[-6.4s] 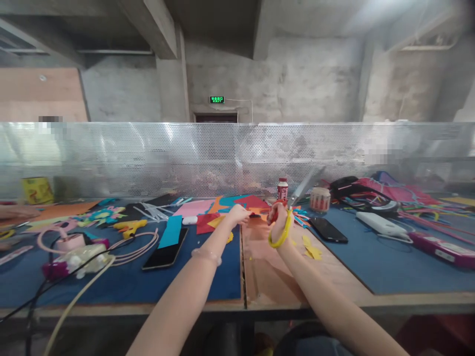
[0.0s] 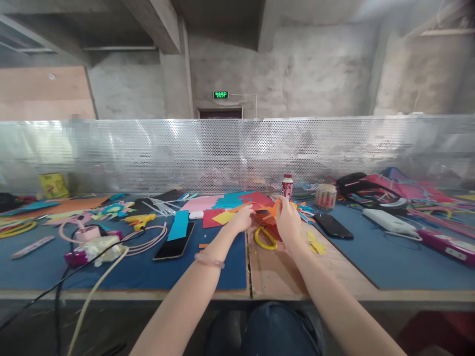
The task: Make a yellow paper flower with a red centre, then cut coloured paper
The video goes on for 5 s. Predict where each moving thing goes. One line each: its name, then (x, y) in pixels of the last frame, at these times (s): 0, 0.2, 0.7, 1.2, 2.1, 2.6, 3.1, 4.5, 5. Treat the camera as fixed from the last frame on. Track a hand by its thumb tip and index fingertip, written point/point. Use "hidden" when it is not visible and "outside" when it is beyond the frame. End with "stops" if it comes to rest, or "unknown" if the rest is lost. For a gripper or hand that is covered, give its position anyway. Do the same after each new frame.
orange paper sheet with cut-outs: (270, 214) (258, 214) (263, 216) stops
left hand: (247, 218)/(255, 216) (231, 209)/(237, 209) (233, 223)/(229, 219) (235, 221)/(231, 217) (233, 221)/(229, 216) (232, 224)/(228, 221) (225, 212)/(221, 207) unknown
right hand: (280, 206)/(277, 198) (269, 215)/(266, 208) (255, 221)/(260, 233) (254, 227)/(252, 225) (254, 229)/(252, 230) unknown

